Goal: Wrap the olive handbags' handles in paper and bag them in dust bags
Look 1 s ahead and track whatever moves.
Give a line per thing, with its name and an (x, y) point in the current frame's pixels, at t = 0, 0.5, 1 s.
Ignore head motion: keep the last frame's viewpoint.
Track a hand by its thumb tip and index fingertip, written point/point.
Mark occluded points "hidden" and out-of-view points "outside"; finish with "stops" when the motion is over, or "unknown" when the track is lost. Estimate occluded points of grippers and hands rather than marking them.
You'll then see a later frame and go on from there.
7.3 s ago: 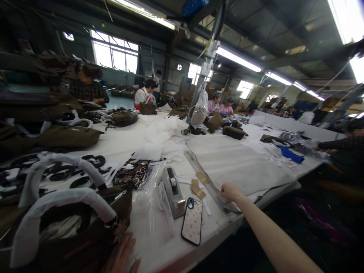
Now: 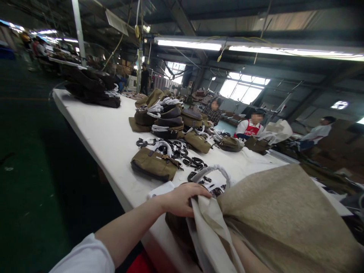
olive handbag with white-wrapped handles: (185, 231) (198, 230) (190, 226)
left hand: (202, 216)/(214, 197) (200, 203)/(199, 200) (185, 188)/(186, 181)

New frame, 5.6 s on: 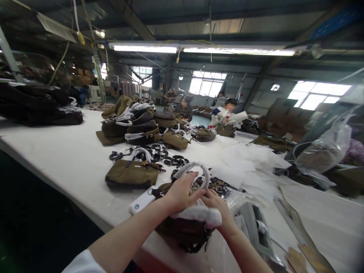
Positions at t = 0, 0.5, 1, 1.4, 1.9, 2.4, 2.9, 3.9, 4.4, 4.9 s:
olive handbag with white-wrapped handles: (187, 226) (184, 218) (187, 216) (185, 218) (185, 210) (186, 208) (184, 209) (184, 207) (184, 215) (191, 220)
large beige paper sheet: (200, 199) (205, 199) (198, 200) (199, 199) (201, 203) (200, 201) (185, 193) hidden hidden hidden
left hand: (202, 193)/(201, 176) (203, 208)/(203, 185) (192, 211)/(194, 186) (197, 211)/(195, 195) (194, 212)/(202, 199) (202, 199)/(199, 197) (167, 194)/(177, 191) (183, 190)/(173, 187) (176, 204)/(178, 194) (219, 201)/(216, 202)
right hand: (202, 203)/(193, 198) (215, 204)/(215, 196) (211, 197)/(207, 194) (211, 195)/(207, 196) (211, 190)/(209, 193) (208, 198)/(197, 189) (201, 216)/(197, 194) (193, 197)/(197, 200) (203, 214)/(200, 202) (225, 200)/(220, 205)

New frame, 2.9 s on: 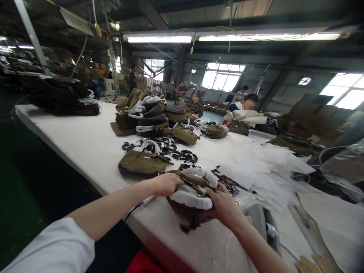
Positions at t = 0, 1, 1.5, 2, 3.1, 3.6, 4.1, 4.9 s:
olive handbag with white-wrapped handles: (191, 203) (191, 201) (191, 208) (196, 214) (200, 215) (192, 212) (194, 210) (194, 219)
left hand: (175, 187)/(185, 185) (191, 185)/(181, 181) (183, 197)/(185, 188) (227, 200)/(224, 200) (184, 193)/(188, 194) (159, 176)/(159, 176) (182, 193)/(181, 182) (201, 216)/(204, 179)
right hand: (207, 212)/(204, 190) (201, 193)/(204, 196) (210, 210)/(207, 198) (234, 199)/(228, 203) (240, 208)/(235, 209) (236, 208)/(233, 210) (216, 214)/(219, 200) (210, 215)/(213, 193)

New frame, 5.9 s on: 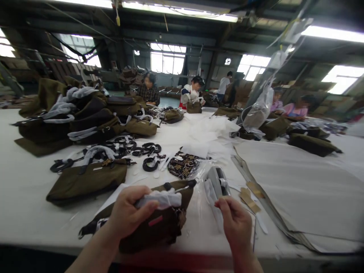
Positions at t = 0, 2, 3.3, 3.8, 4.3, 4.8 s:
olive handbag with white-wrapped handles: (149, 220) (131, 231) (134, 240) (133, 245) (142, 245) (137, 239)
small white paper strip: (214, 203) (158, 230) (153, 185) (149, 197) (156, 192) (160, 184)
left hand: (155, 199)/(148, 206) (145, 179)/(140, 197) (153, 178)/(145, 197) (155, 181)/(149, 202) (155, 192)/(152, 208) (149, 181)/(156, 198)

